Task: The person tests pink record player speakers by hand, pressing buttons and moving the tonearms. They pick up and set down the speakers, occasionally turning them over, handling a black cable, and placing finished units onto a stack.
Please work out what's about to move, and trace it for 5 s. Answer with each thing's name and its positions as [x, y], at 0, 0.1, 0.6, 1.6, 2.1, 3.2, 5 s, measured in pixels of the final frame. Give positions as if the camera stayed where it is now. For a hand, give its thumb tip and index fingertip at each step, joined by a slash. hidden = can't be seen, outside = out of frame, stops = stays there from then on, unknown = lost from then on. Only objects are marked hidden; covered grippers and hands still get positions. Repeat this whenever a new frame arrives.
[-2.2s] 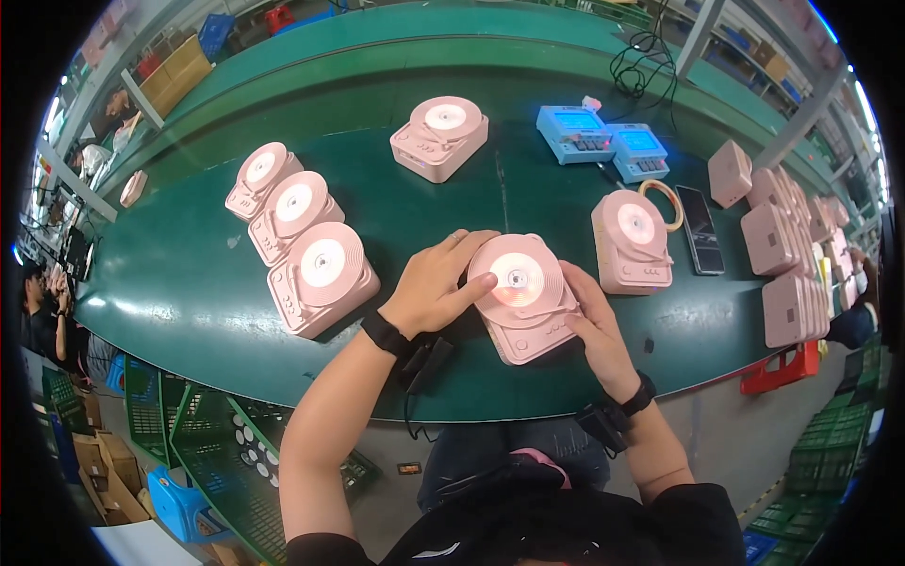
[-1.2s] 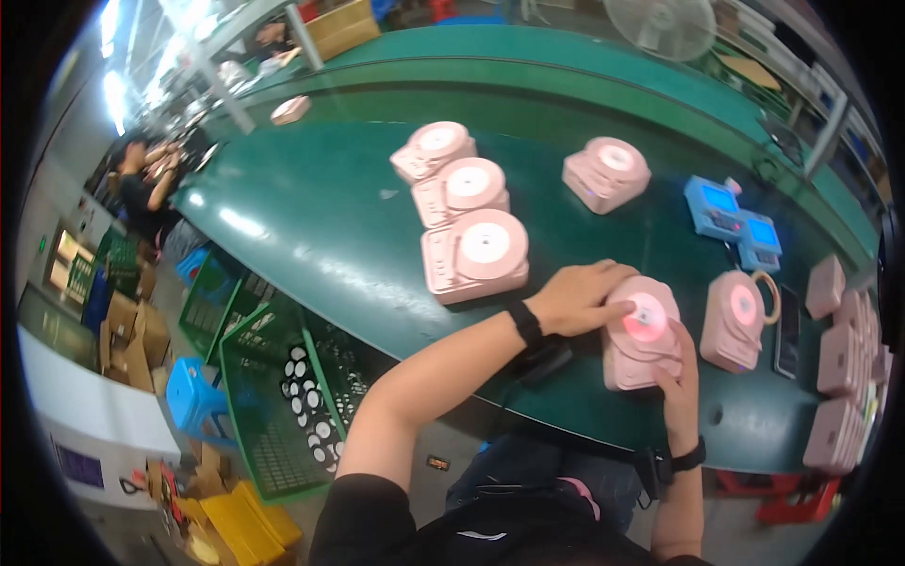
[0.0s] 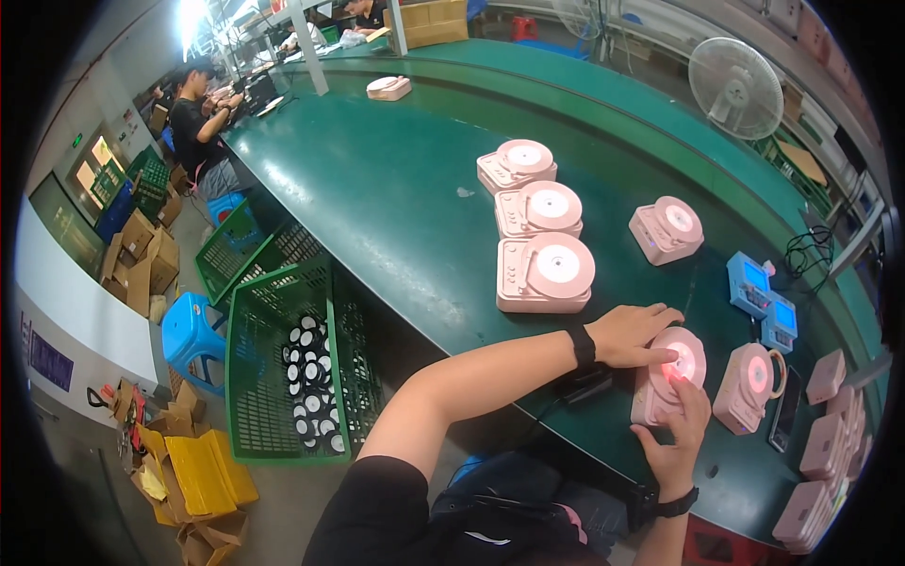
pink record player speaker: [667, 376] [668, 376] [668, 377] [670, 378] [666, 379] [718, 382] [828, 349]
right hand: [637, 430]/[662, 422] [638, 428]/[663, 418] [637, 428]/[660, 422] [639, 427]/[657, 422] [639, 429]/[656, 425] [681, 423]/[703, 407] [826, 346]/[843, 343]

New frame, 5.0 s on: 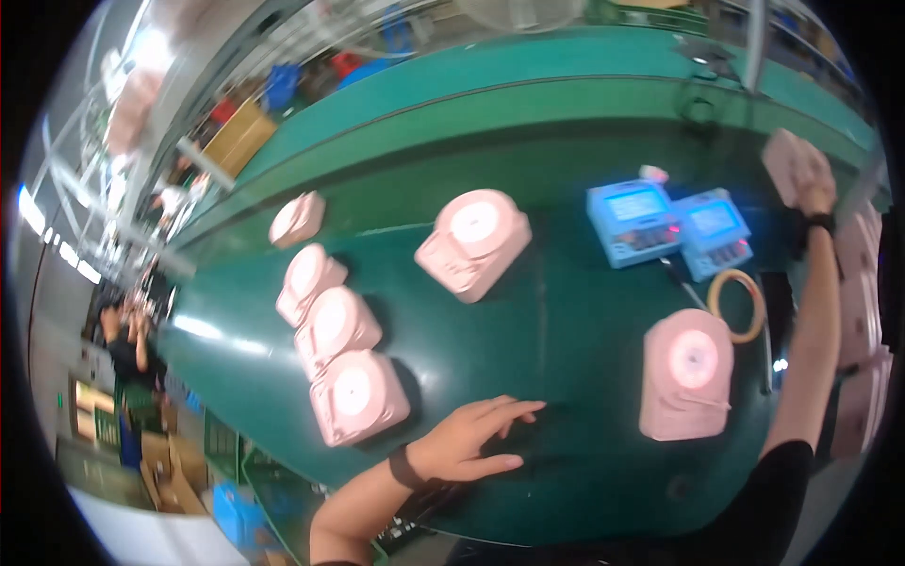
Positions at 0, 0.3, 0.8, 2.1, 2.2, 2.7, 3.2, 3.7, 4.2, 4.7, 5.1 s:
pink record player speaker: [687, 374] [687, 374] [673, 365] [670, 361] [667, 361] [669, 375] [675, 367] [670, 365] [676, 366] [678, 371] [669, 369]
pink record player speaker: [359, 396] [359, 396] [360, 386] [544, 439] [546, 432] [554, 443] stops
pink record player speaker: [337, 328] [337, 328] [337, 328] [404, 422] [403, 421] [410, 416] [449, 426] [458, 427] stops
pink record player speaker: [472, 243] [472, 243] [472, 243] [472, 243] [472, 243] [472, 243] [472, 243] [459, 250] [528, 317] stops
pink record player speaker: [297, 219] [297, 219] [297, 219] [297, 219] [297, 219] [297, 219] [297, 219] [297, 219] [438, 189] [476, 181] [395, 237]
left hand: [508, 461]/[523, 398] [478, 441]/[467, 371] [337, 387]/[319, 341] [539, 482]/[536, 419] [543, 477]/[536, 412] [440, 457]/[407, 385] [461, 472]/[467, 408] [451, 279]/[424, 229] [455, 196]/[402, 193] [490, 189]/[456, 171] [404, 264]/[394, 194]
right hand: [786, 164]/[802, 146] [785, 222]/[793, 188] [672, 388]/[700, 314] [675, 393]/[689, 328] [673, 390]/[687, 327] [668, 413]/[675, 382] [648, 424]/[663, 410] [648, 424]/[657, 412] [651, 438]/[658, 424] [655, 441]/[663, 428] [646, 436]/[653, 424]

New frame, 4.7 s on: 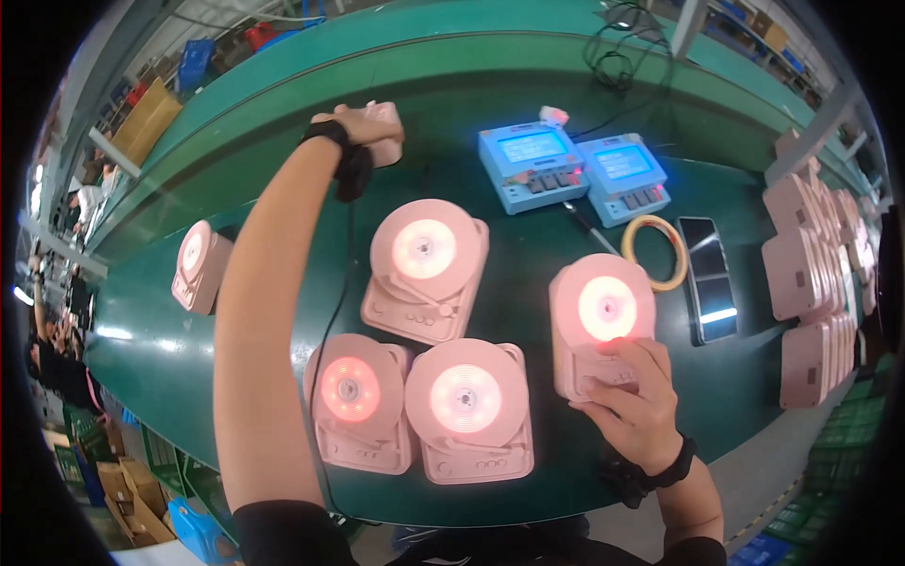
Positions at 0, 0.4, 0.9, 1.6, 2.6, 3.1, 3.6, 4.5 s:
pink record player speaker: [602, 327] [581, 320] [589, 305] [721, 183] [746, 179] stops
pink record player speaker: [426, 269] [426, 269] [426, 269] [426, 269] [416, 270] [459, 256] [475, 264] [473, 262]
pink record player speaker: [373, 134] [303, 208] [291, 333] [290, 328] [219, 386] [183, 416] [213, 393] [197, 411]
left hand: [387, 141]/[353, 125] [292, 225]/[283, 150] [296, 274]/[264, 215] [303, 293]/[269, 230] [315, 298]/[276, 222] [321, 295]/[282, 217] [314, 300]/[276, 221] [317, 292]/[276, 223]
right hand: [584, 405]/[591, 391] [573, 400]/[579, 387] [585, 376]/[607, 367] [743, 196]/[747, 176] [438, 330]/[446, 196] [497, 312]/[426, 199] [512, 300]/[506, 226] [510, 293]/[510, 215]

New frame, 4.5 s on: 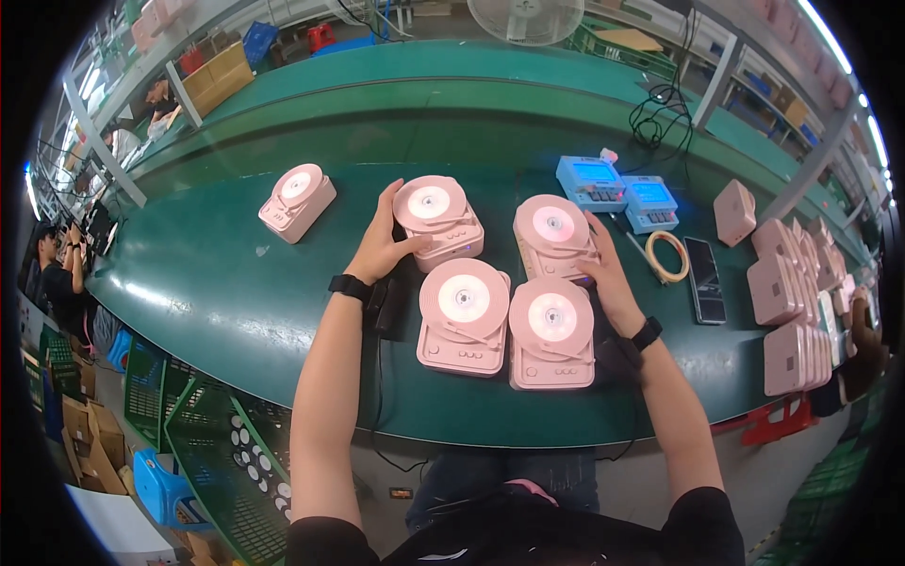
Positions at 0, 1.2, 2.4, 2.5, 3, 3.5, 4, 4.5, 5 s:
pink record player speaker: [556, 238] [555, 239] [577, 243] [577, 243] [576, 242] [578, 242] [578, 240] [589, 248] [632, 233]
right hand: [578, 263]/[583, 213] [585, 265]/[586, 216] [590, 294]/[591, 280] [593, 296]/[591, 279] [594, 297]/[590, 278] [594, 296]/[592, 280] [593, 295]/[590, 279] [601, 302]/[601, 286] [649, 274]/[657, 262]

